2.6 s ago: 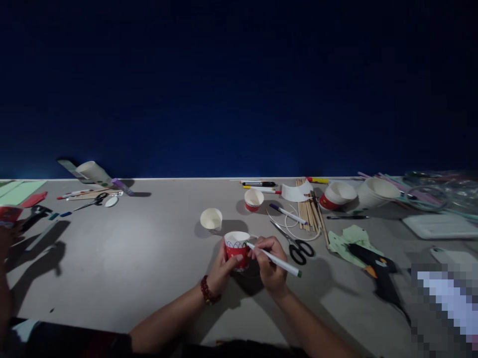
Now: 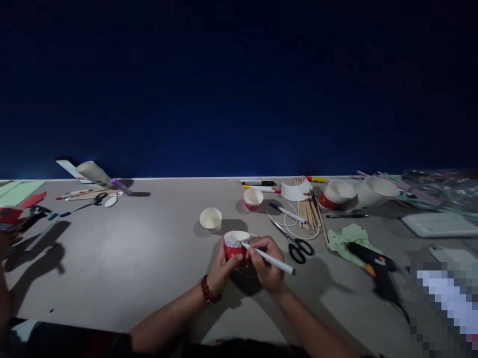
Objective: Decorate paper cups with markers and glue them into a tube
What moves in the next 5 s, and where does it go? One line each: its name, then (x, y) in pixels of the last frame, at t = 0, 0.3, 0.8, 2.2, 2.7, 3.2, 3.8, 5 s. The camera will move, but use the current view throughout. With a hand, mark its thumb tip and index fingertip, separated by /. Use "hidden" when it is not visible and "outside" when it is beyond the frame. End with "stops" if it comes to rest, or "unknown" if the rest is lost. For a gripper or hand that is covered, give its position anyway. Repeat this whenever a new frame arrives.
white marker with green end: (269, 259) (271, 259) (273, 260) (273, 259) (274, 257) (274, 257) (280, 257) (273, 263)
right hand: (251, 247)/(250, 250) (252, 247)/(253, 252) (253, 248)/(255, 253) (254, 248)/(255, 253) (256, 245)/(258, 251) (257, 244)/(259, 250) (262, 243)/(264, 249) (254, 249)/(254, 253)

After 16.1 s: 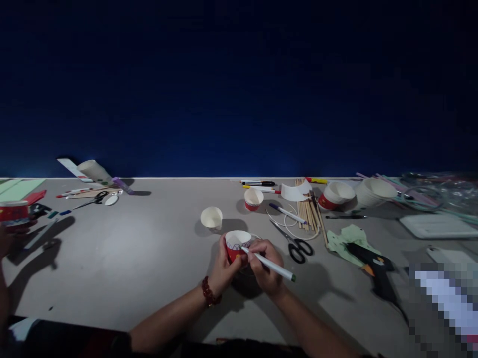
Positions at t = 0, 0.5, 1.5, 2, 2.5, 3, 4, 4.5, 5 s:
left hand: (244, 253)/(233, 234) (244, 253)/(233, 234) (244, 253)/(232, 234) (244, 253)/(232, 234) (243, 254)/(232, 234) (244, 253)/(233, 234) (235, 245)/(236, 236) (243, 252)/(235, 235) (243, 253)/(234, 235)

